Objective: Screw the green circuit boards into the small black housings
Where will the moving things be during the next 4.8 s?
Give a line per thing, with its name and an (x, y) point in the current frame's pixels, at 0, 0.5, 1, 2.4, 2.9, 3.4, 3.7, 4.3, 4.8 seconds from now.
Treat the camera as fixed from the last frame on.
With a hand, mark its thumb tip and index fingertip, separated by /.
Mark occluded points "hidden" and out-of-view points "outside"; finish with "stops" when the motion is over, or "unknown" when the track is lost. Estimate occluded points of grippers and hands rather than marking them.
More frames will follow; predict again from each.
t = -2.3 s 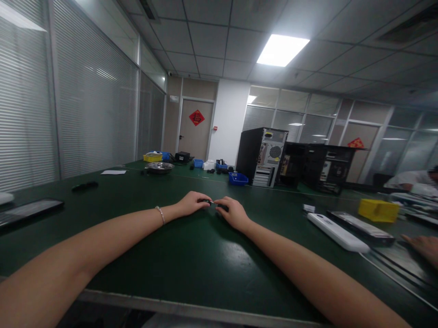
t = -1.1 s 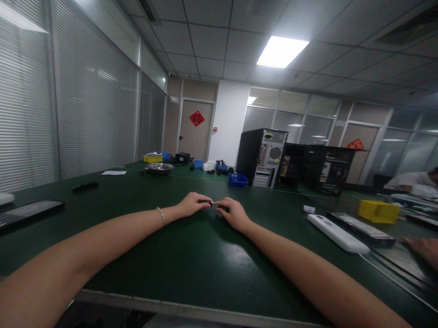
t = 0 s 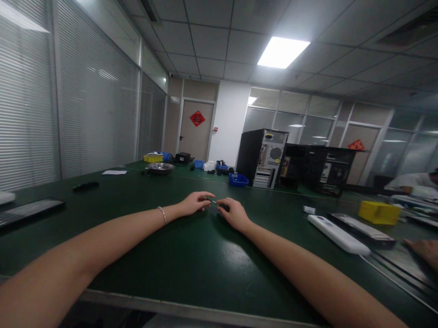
left hand: (212, 203)/(214, 201) (208, 197)/(211, 195) (210, 201)/(211, 201) (210, 201)/(213, 199) (210, 203)/(212, 201) (212, 202)/(214, 201) (213, 201)/(215, 200) (217, 213)/(217, 217) (220, 214)/(217, 212)

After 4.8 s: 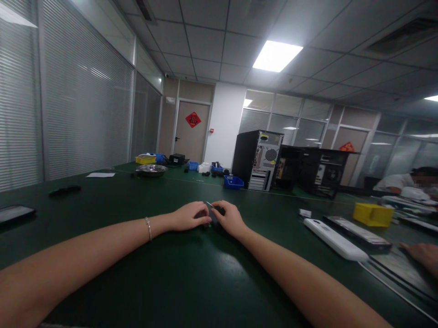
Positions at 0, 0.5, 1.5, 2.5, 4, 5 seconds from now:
small black-handled screwdriver: (218, 209) (215, 217) (219, 209) stops
small black housing: hidden (198, 213) (206, 209) (163, 179) hidden hidden
left hand: (211, 222)/(209, 220) (200, 223)/(205, 212) (210, 219)/(214, 207) (168, 175)/(169, 174) (206, 206)/(207, 203) (207, 207)/(208, 206)
right hand: (212, 211)/(211, 207) (210, 226)/(209, 222) (210, 210)/(209, 206) stops

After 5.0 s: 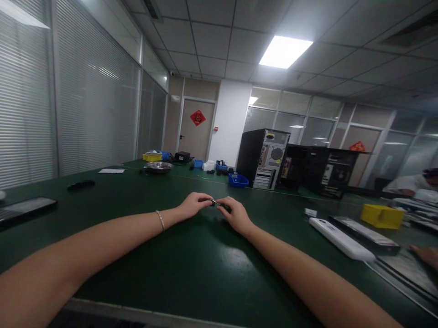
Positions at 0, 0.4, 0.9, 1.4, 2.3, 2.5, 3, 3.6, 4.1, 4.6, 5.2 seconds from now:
small black housing: (209, 201) (207, 197) (209, 202) (212, 205) (209, 199) (209, 201) (209, 200) (210, 201) (210, 208) (208, 217) (203, 210)
left hand: (213, 203)/(215, 202) (210, 198)/(212, 195) (213, 201)/(215, 201) (215, 205)/(219, 203) (211, 200)/(213, 198) (212, 201)/(214, 199) (212, 201)/(213, 199) (212, 202)/(214, 201) (212, 212)/(213, 213) (214, 214)/(215, 214) (207, 215)/(209, 210)
right hand: (218, 207)/(217, 203) (219, 206)/(218, 203) (215, 209)/(212, 205) (216, 207)/(214, 204) (219, 206)/(217, 203) (219, 207)/(217, 203) (219, 207)/(217, 203) (218, 206)/(216, 203) (220, 205)/(218, 201) (219, 206)/(217, 203) (216, 221)/(214, 216)

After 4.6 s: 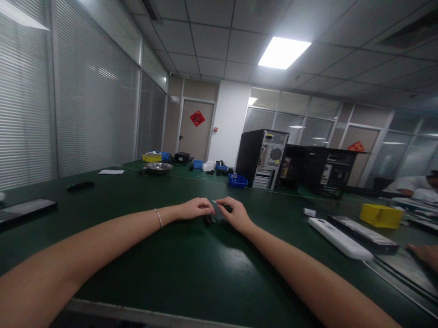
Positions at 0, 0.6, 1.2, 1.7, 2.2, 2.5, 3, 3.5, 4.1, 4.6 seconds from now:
small black housing: (208, 217) (203, 210) (206, 208) (212, 206) (212, 206) (212, 206) (206, 193) hidden hidden hidden
left hand: (214, 214)/(214, 214) (206, 215)/(209, 210) (207, 210)/(211, 206) (214, 212)/(219, 207) (214, 211)/(218, 206) (216, 205)/(219, 204) (209, 191)/(211, 191) unknown
right hand: (218, 207)/(217, 204) (215, 221)/(213, 216) (216, 219)/(216, 217) (216, 206)/(216, 203) (216, 206)/(217, 203) (214, 208)/(215, 205) (216, 207)/(216, 198) (216, 209)/(216, 201) (222, 205)/(222, 201) (218, 207)/(216, 203)

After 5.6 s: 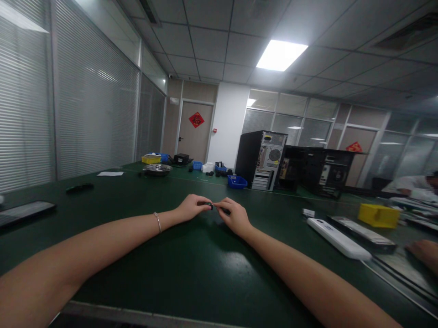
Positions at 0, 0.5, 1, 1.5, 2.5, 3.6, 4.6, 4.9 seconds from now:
left hand: (212, 208)/(213, 206) (212, 207)/(214, 206) (212, 206)/(214, 202) (213, 208)/(216, 201) (212, 206)/(214, 205) (214, 215)/(214, 216) (208, 222)/(213, 212) (208, 216)/(214, 207)
right hand: (217, 209)/(216, 206) (217, 208)/(215, 205) (217, 208)/(216, 205) (215, 210)/(213, 208) (217, 210)/(216, 207) (219, 207)/(218, 205) (223, 219)/(223, 217) (222, 222)/(220, 220)

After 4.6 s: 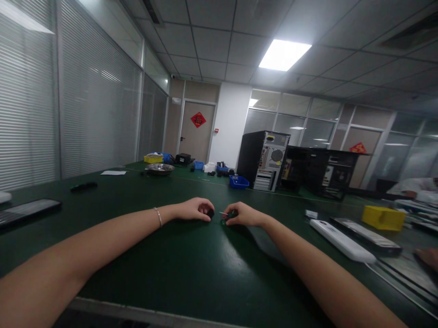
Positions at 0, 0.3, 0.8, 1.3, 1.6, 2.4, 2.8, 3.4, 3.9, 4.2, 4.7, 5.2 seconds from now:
small black-handled screwdriver: (229, 215) (228, 215) (228, 205) (226, 208) (225, 208) (224, 208) (228, 204) (227, 207) (226, 208) stops
small black housing: (209, 212) (209, 209) (212, 208) (213, 211) (214, 211) (214, 212) (202, 194) (196, 192) (211, 203) stops
left hand: (210, 222)/(215, 211) (210, 215)/(216, 207) (213, 215)/(219, 207) (216, 215)/(219, 215) (216, 216)/(219, 216) (216, 215)/(219, 217) (201, 192)/(203, 192) (198, 190)/(199, 189) (212, 205)/(214, 203) (212, 206)/(214, 205) (213, 206)/(215, 206) (211, 201)/(214, 198)
right hand: (225, 219)/(225, 217) (224, 222)/(222, 220) (220, 209)/(220, 208) (217, 211)/(216, 210) (216, 212)/(216, 211) (215, 212)/(215, 211) (219, 207)/(219, 205) (219, 209)/(219, 206) (218, 211)/(216, 206) stops

